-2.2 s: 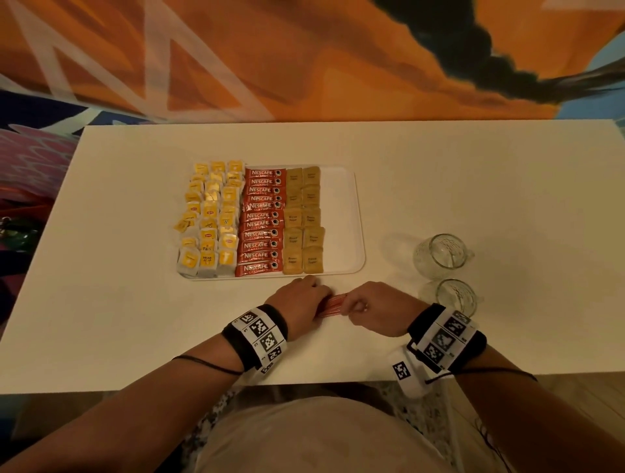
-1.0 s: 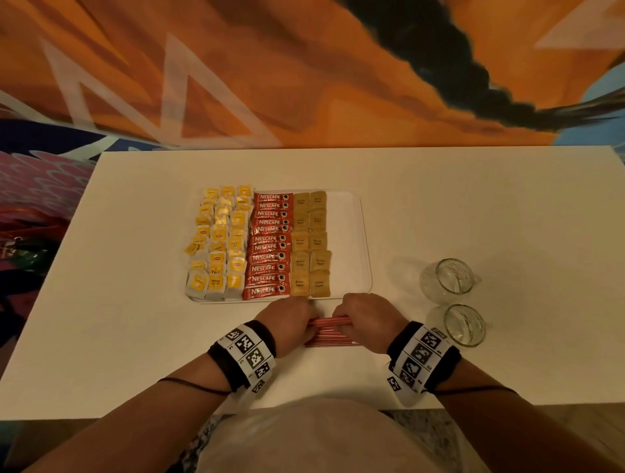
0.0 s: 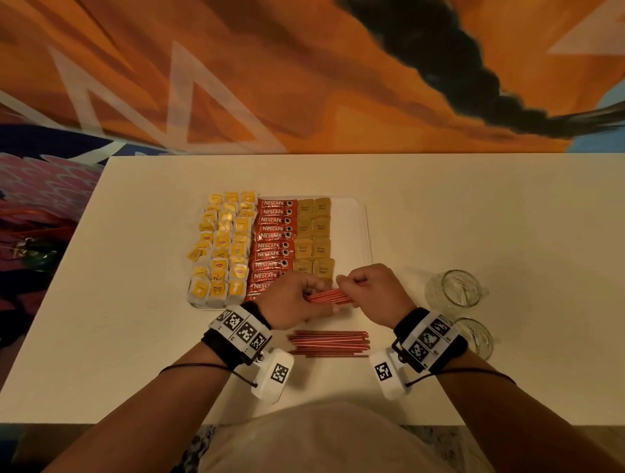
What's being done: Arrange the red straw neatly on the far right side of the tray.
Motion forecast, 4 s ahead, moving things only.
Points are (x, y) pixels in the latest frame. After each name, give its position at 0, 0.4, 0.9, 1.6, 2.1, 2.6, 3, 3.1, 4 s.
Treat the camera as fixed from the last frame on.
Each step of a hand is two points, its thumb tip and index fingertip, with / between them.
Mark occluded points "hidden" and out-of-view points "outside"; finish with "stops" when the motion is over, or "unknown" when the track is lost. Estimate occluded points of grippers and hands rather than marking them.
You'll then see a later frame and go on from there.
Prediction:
bunch of red straws: (327, 296) (319, 284) (327, 282) (327, 285) (322, 320) (327, 315) (325, 302) (328, 288) (344, 222)
left hand: (338, 307)/(337, 301) (310, 254)/(306, 287) (310, 258)/(303, 287) (315, 260)/(306, 290) (329, 281)/(305, 297) (334, 268)/(321, 286) (339, 282)/(322, 285) (342, 264)/(325, 270) (330, 224)/(329, 214)
right hand: (339, 277)/(352, 301) (329, 264)/(328, 287) (344, 257)/(344, 289) (337, 262)/(346, 293) (314, 321)/(340, 330) (313, 312)/(329, 325) (312, 308)/(321, 313) (315, 294)/(327, 301) (335, 225)/(351, 223)

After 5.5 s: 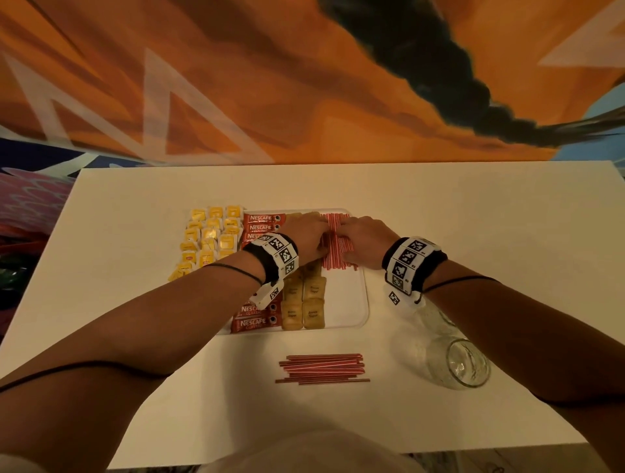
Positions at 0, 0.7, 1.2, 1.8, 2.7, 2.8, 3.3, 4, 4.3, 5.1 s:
bunch of red straws: (323, 369) (323, 369) (328, 367) (323, 364) (327, 367) (329, 367) (332, 354) (332, 319) (333, 318) (334, 324)
left hand: (327, 246)/(325, 235) (323, 362)/(319, 335) (318, 374)/(320, 360) (313, 361)/(315, 359) (319, 365)/(316, 362) (323, 366)/(318, 363) (328, 363)/(318, 358) (339, 330)/(337, 342) (348, 331)/(326, 340) (350, 335)/(332, 341)
right hand: (342, 257)/(340, 243) (340, 356)/(332, 324) (334, 375)/(339, 356) (340, 359)/(338, 355) (351, 377)/(355, 379) (342, 372)/(348, 363) (339, 354)/(345, 348) (329, 291)/(339, 314) (343, 289)/(351, 309) (343, 292)/(365, 318)

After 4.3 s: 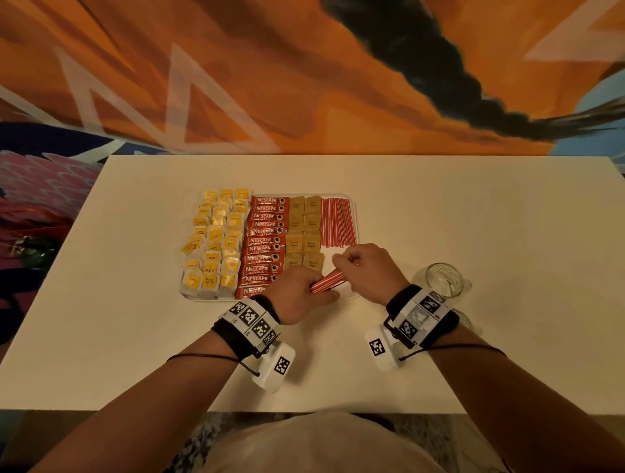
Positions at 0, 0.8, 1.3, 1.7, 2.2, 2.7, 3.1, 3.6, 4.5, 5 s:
bunch of red straws: (327, 282) (328, 287) (316, 287) (324, 314) (335, 264) (333, 273) (338, 272) stops
left hand: (340, 293)/(320, 301) (341, 295)/(325, 303) (311, 257)/(303, 283) (331, 261)/(339, 259) (324, 227)/(328, 227) (324, 263)/(324, 254) (332, 269)/(332, 254) (337, 270)/(338, 252) (324, 277)/(324, 254) (330, 279)/(317, 260)
right hand: (337, 256)/(344, 275) (337, 259)/(356, 281) (325, 276)/(339, 303) (312, 305)/(339, 317) (328, 267)/(346, 281) (330, 269)/(340, 278) (342, 267)/(355, 274) (346, 267)/(356, 269) (348, 275)/(349, 255) (348, 277)/(352, 261)

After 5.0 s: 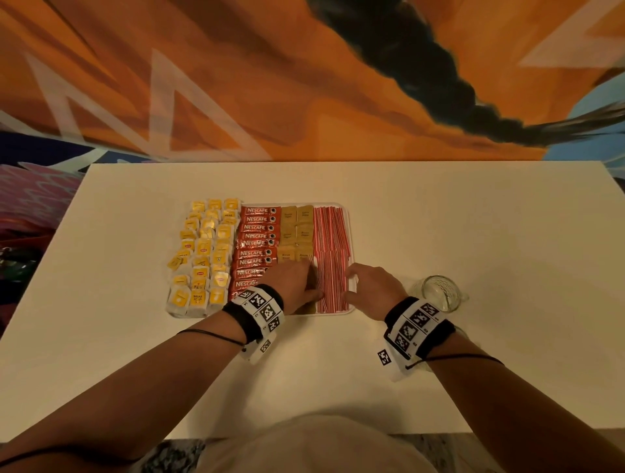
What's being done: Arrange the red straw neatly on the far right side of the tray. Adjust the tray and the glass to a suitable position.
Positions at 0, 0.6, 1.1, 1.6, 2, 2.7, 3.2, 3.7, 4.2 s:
bunch of red straws: (330, 231) (330, 231) (330, 231) (330, 231) (330, 231) (329, 247) (329, 235) (331, 189) (334, 172)
bunch of red straws: (333, 285) (333, 285) (333, 284) (333, 284) (333, 284) (332, 297) (332, 285) (334, 243) (338, 219)
white tray of sachets: (264, 257) (264, 257) (264, 257) (264, 257) (262, 262) (259, 274) (256, 263) (253, 219) (265, 198)
left hand: (324, 294)/(310, 273) (326, 289)/(315, 270) (259, 274)/(246, 256) (202, 291)/(157, 277) (195, 284)/(174, 301) (187, 307)/(180, 297) (175, 295)/(169, 285) (182, 266)/(164, 243) (208, 253)/(188, 215)
right hand: (343, 291)/(346, 273) (337, 290)/(341, 274) (340, 278)/(346, 260) (326, 296)/(359, 275) (319, 293)/(356, 282) (311, 313)/(340, 298) (311, 302)/(338, 279) (315, 256)/(340, 234) (317, 251)/(344, 214)

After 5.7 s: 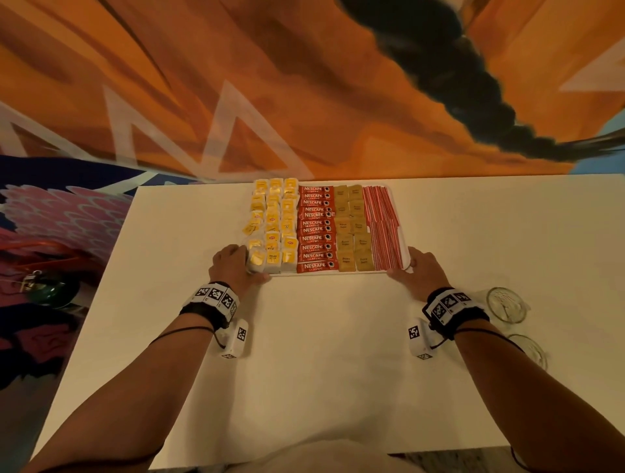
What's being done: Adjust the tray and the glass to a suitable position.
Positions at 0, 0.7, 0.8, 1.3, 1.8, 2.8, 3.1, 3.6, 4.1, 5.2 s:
clear glass mug: (501, 306) (501, 306) (501, 306) (501, 306) (501, 306) (488, 304) (462, 299) (424, 286) (408, 258) (430, 235)
clear glass mug: (525, 353) (525, 353) (525, 353) (525, 353) (525, 353) (525, 353) (525, 353) (496, 341) (441, 285) (435, 285)
left hand: (271, 278)/(249, 263) (262, 268)/(249, 256) (263, 268)/(249, 257) (285, 258)/(271, 236) (401, 298)/(399, 280) (505, 333)/(484, 273) (482, 326)/(462, 279) (443, 308)/(424, 269) (429, 276)/(410, 241) (426, 245)/(417, 221)
right hand: (387, 269)/(397, 261) (394, 260)/(404, 252) (394, 261)/(407, 248) (405, 261)/(412, 245) (501, 282)/(493, 266) (504, 284)/(498, 293) (506, 319)/(489, 287) (491, 352)/(469, 322) (433, 287)/(423, 260) (455, 233)/(449, 232)

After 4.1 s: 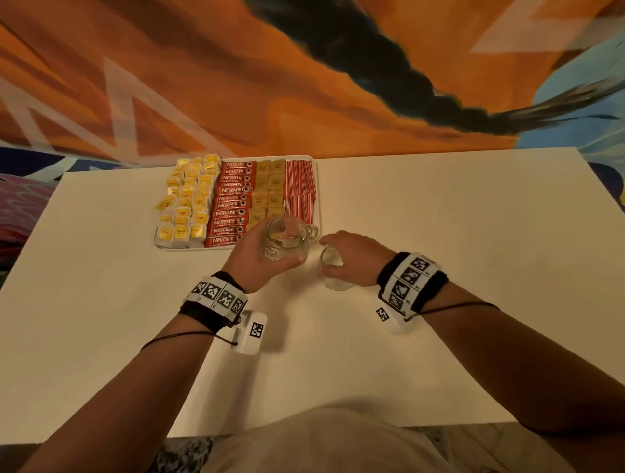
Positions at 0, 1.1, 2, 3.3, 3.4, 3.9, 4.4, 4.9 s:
clear glass mug: (286, 239) (341, 215) (339, 206) (338, 170) stops
clear glass mug: (338, 267) (339, 267) (339, 267) (339, 267) (339, 267) (340, 265) (343, 234) (340, 209)
left hand: (305, 257)/(293, 221) (333, 226)/(329, 201) (328, 212)/(328, 192) (324, 183)/(321, 169) (323, 192)/(322, 182) (332, 277)/(327, 247) (338, 245)/(334, 220) (334, 217)/(328, 196)
right hand: (321, 268)/(322, 241) (365, 213)/(361, 213) (350, 213)/(355, 197) (350, 183)/(355, 168) (349, 193)/(351, 183) (351, 258)/(353, 252) (354, 230)/(357, 225) (359, 203)/(362, 198)

